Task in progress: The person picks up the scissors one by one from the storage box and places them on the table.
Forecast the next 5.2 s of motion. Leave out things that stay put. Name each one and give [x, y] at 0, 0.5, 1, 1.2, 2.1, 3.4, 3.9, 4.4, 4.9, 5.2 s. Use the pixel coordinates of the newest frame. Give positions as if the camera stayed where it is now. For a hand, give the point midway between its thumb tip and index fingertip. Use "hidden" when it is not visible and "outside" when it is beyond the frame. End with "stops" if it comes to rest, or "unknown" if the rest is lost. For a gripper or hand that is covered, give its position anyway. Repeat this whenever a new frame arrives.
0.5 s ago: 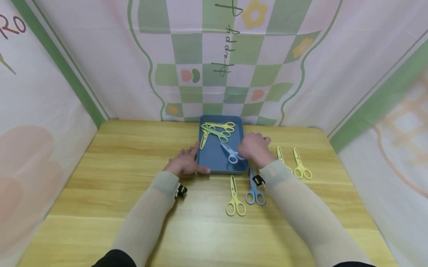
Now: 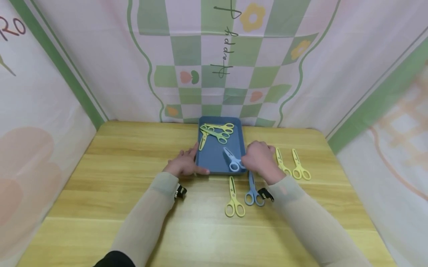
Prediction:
blue scissors: [233, 159] [236, 169] [235, 178] [235, 179] [226, 200] [211, 198] stops
right hand: [258, 160] [261, 173] [259, 184] [259, 187] [248, 204] [230, 204] [230, 203] [234, 199] [234, 197] [234, 190]

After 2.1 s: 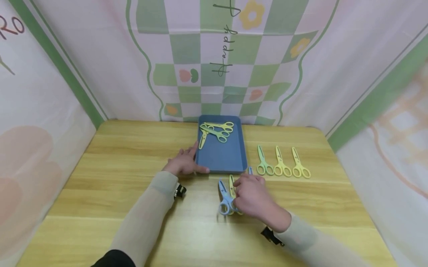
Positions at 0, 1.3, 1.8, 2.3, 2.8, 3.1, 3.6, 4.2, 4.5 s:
blue scissors: [225, 198] [211, 196] stops
right hand: [247, 202] [229, 202] [230, 202] [234, 197] [234, 196] [234, 188] [241, 169] [243, 155] [243, 155]

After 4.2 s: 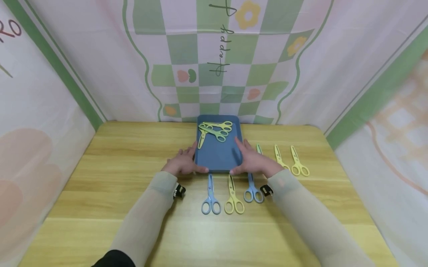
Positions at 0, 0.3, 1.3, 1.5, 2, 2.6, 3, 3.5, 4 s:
green scissors: [215, 133] [215, 133] [215, 133] [215, 133] [215, 133] [215, 133] [215, 133] [223, 135] [223, 138]
left hand: [211, 155] [211, 155] [211, 154] [211, 154] [208, 130] [221, 131] [223, 133] [225, 135] [225, 136]

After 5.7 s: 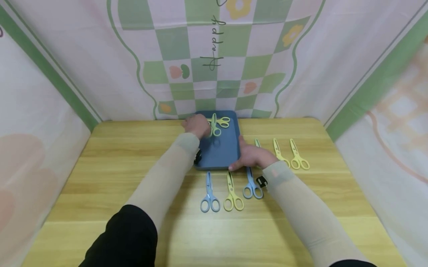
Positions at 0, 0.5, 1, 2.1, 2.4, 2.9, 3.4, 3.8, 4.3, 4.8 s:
green scissors: [213, 126] [202, 129] [191, 136] [179, 165] [182, 169] [187, 175] [189, 179] stops
left hand: [211, 129] [200, 132] [188, 141] [176, 169] [180, 175] [185, 183] [186, 187] [186, 189] stops

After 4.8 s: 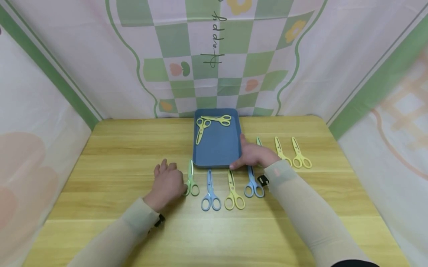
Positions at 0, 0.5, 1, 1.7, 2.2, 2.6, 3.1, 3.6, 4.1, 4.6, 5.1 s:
yellow scissors: [201, 129] [201, 129] [201, 129] [201, 129] [202, 128] [212, 134] [221, 143] [219, 138] [218, 133] [218, 133] [217, 137]
left hand: [190, 188] [195, 179] [203, 151] [223, 132] [223, 146] [223, 151] [228, 145] [225, 150] [225, 146] [228, 147] [219, 133]

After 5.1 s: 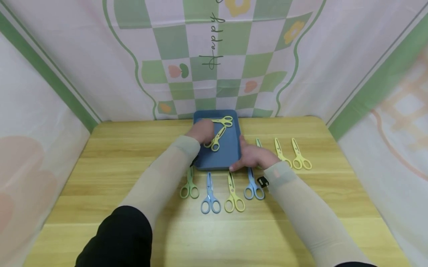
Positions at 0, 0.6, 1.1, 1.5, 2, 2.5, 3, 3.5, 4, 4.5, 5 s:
yellow scissors: [217, 139] [217, 139] [217, 139] [217, 139] [217, 136] [213, 131] [188, 138] [175, 152] [171, 166] [172, 167] [175, 169]
left hand: [219, 135] [217, 136] [217, 137] [216, 139] [215, 136] [206, 133] [180, 142] [169, 159] [166, 172] [170, 174] [172, 176]

